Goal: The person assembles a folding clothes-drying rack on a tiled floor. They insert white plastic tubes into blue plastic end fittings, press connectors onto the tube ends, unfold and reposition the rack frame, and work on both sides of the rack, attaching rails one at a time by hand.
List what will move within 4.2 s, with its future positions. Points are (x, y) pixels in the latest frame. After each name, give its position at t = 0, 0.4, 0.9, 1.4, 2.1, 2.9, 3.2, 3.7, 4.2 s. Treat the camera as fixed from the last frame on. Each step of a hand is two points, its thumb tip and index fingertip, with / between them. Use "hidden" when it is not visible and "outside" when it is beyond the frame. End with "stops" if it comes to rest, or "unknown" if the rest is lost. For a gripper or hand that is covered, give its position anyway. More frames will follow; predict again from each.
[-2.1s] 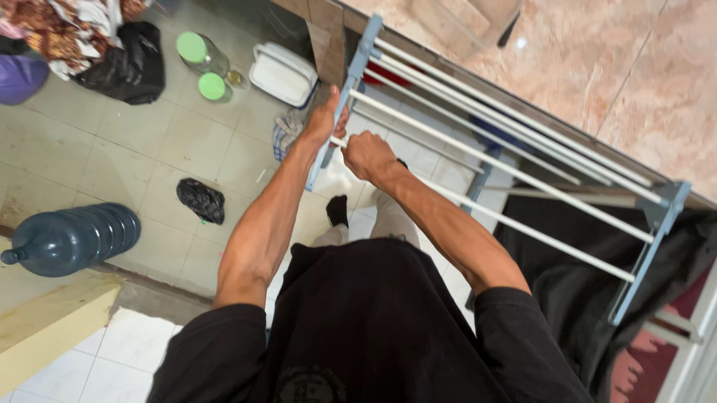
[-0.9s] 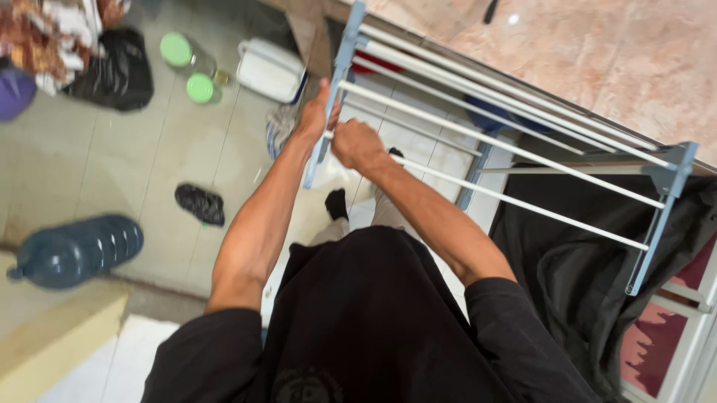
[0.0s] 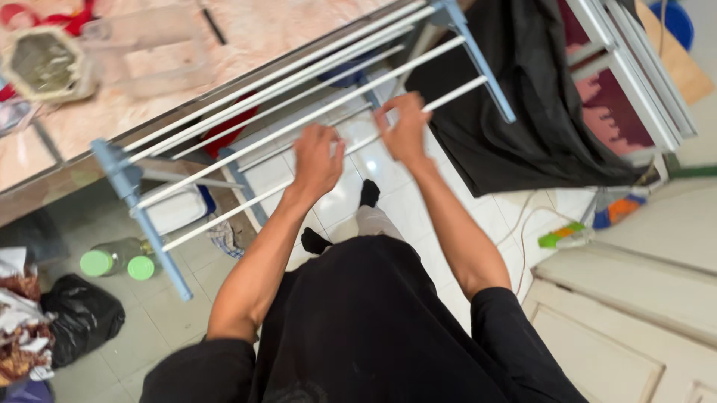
blue and white drying rack: (305, 146) (282, 132) (285, 132) (284, 139) (305, 127) stops
white plastic tube: (327, 163) (322, 167) (323, 168) (315, 169) (319, 150) stops
left hand: (343, 146)/(337, 142) (449, 93)/(442, 97) (458, 96)/(441, 107) (459, 94)/(443, 94) (287, 50)/(285, 51) outside outside outside outside
right hand: (377, 115)/(384, 110) (476, 89)/(492, 69) (465, 109)/(472, 89) (464, 102)/(473, 71) (297, 59)/(288, 44) outside (211, 3)/outside (224, 14)/(223, 13) outside

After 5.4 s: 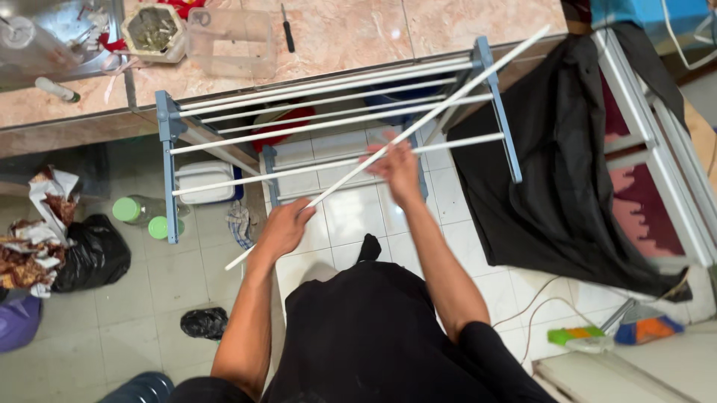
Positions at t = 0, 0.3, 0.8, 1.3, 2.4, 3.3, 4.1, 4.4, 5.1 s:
white plastic tube: (388, 147) (342, 250) (338, 326) (365, 288) (383, 231) (362, 206) (393, 192) (418, 170) (409, 170)
left hand: (313, 209)/(313, 208) (268, 264)/(269, 261) (310, 288)/(309, 282) (326, 260)/(324, 248) (381, 215)/(390, 205) (383, 204)/(393, 198) (449, 187)/(445, 211) (454, 185)/(442, 199) (456, 192)/(439, 200)
right hand: (392, 144)/(385, 134) (434, 174)/(469, 161) (443, 245)/(451, 227) (453, 209)/(446, 203) (452, 187)/(443, 186) (458, 182)/(451, 186) (516, 152)/(502, 170) (510, 143)/(509, 160) (505, 148)/(508, 167)

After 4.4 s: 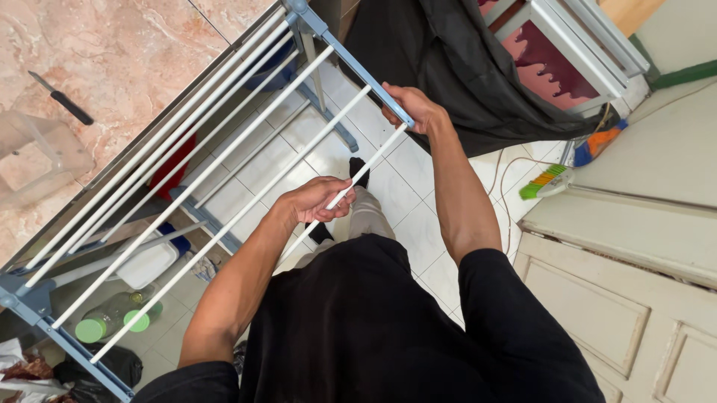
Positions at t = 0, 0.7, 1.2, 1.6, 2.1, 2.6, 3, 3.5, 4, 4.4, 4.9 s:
white plastic tube: (278, 265) (276, 270) (279, 271) (267, 265) (265, 269) (271, 263) (270, 261) (271, 268) (273, 264) (274, 265) (261, 265)
left hand: (352, 179)/(349, 200) (360, 178)/(349, 198) (364, 185)/(356, 207) (370, 166)/(354, 198) (364, 165)/(350, 188) (372, 172)/(358, 202) (373, 162)/(364, 177) (382, 159)/(367, 190) (380, 151)/(366, 171) (383, 155)/(373, 184) (383, 154)/(371, 187)
right hand: (386, 88)/(394, 110) (384, 98)/(397, 118) (390, 104)/(398, 122) (391, 78)/(393, 120) (381, 96)/(394, 128) (383, 102)/(392, 125) (382, 98)/(387, 125) (383, 98)/(390, 130) (382, 97)/(389, 121) (383, 104)/(388, 120) (388, 101)/(396, 119)

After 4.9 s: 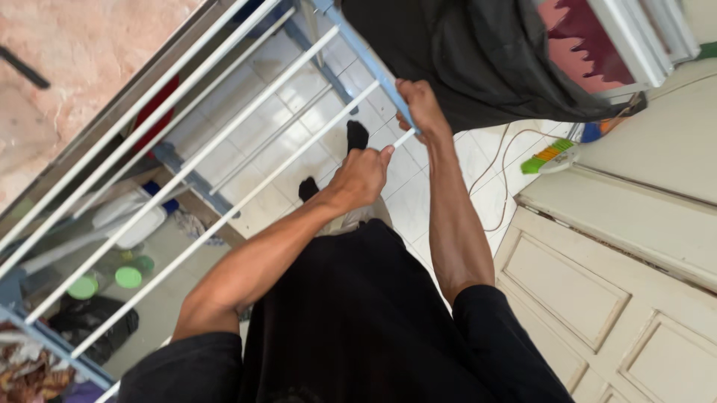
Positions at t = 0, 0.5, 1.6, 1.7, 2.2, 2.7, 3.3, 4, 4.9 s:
blue and white drying rack: (190, 179) (188, 175) (192, 201) (187, 204) (185, 205) (191, 211) stops
white plastic tube: (225, 218) (225, 218) (208, 234) stops
white plastic tube: (253, 268) (244, 263) (251, 261) (251, 261) (250, 261) (264, 260) (245, 275) (236, 288) (241, 284)
left hand: (390, 148)/(374, 182) (390, 148)/(371, 178) (266, 260)/(267, 241) (256, 270)/(257, 248) (216, 295)/(215, 284) (228, 291)/(225, 281) (138, 372)/(94, 377) (128, 377)/(108, 374) (133, 375)/(104, 372)
right hand: (399, 81)/(407, 103) (401, 77)/(406, 103) (247, 193)/(271, 197) (201, 227)/(229, 222) (164, 303)/(185, 285) (152, 348)/(137, 335) (147, 349)/(141, 348) (142, 352)/(132, 347) (149, 349)/(138, 344)

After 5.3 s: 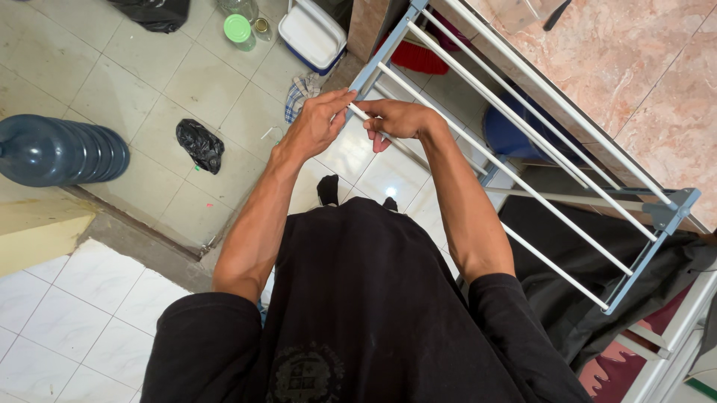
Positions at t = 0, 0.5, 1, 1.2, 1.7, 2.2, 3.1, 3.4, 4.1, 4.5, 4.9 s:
left hand: (343, 111)/(354, 91) (340, 114)/(357, 90) (343, 110)/(353, 91) (345, 111)/(350, 100) (343, 111)/(350, 102) (345, 112)/(345, 101) (341, 110)/(343, 93) (345, 112)/(346, 96) (345, 112)/(347, 96) (334, 91)/(341, 99) (344, 49)/(367, 90)
right hand: (366, 123)/(353, 111) (369, 125)/(355, 120) (366, 125)/(349, 110) (366, 128)/(346, 105) (366, 127)/(346, 103) (364, 123)/(348, 104) (354, 111)/(349, 120) (357, 112)/(350, 119) (355, 112)/(350, 120) (357, 112)/(356, 126) (357, 109)/(357, 125)

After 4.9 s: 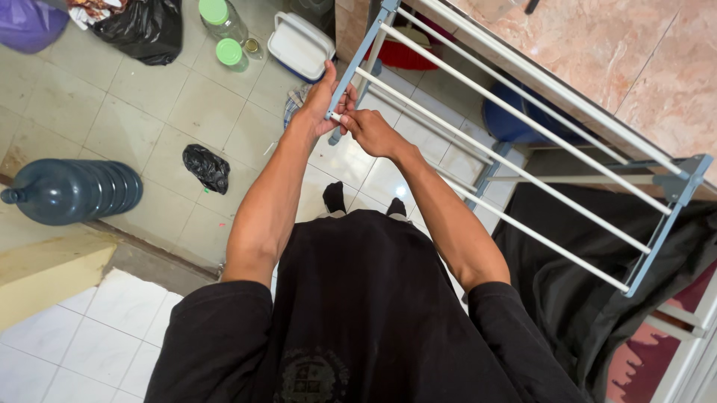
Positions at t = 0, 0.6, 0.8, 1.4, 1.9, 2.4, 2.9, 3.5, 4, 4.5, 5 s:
blue and white drying rack: (506, 143) (502, 139) (504, 140) (504, 145) (509, 147) (507, 139) (508, 137) (503, 142) (499, 139) (492, 126) (488, 121)
left hand: (323, 61)/(351, 98) (315, 64)/(341, 105) (315, 66)/(340, 105) (346, 68)/(348, 57) (352, 70)/(354, 44) (448, 142)/(459, 118) (486, 164)/(491, 161) (473, 166)/(474, 157) (478, 176)/(523, 145) (485, 150)/(536, 132) (479, 145)/(531, 124)
right hand: (342, 118)/(344, 133) (338, 122)/(347, 137) (338, 120)/(346, 135) (377, 100)/(383, 89) (400, 105)/(402, 97) (519, 166)/(522, 163) (565, 204)/(563, 205) (557, 215)/(555, 214) (644, 228)/(649, 225) (655, 194)/(655, 185) (658, 184)/(655, 191)

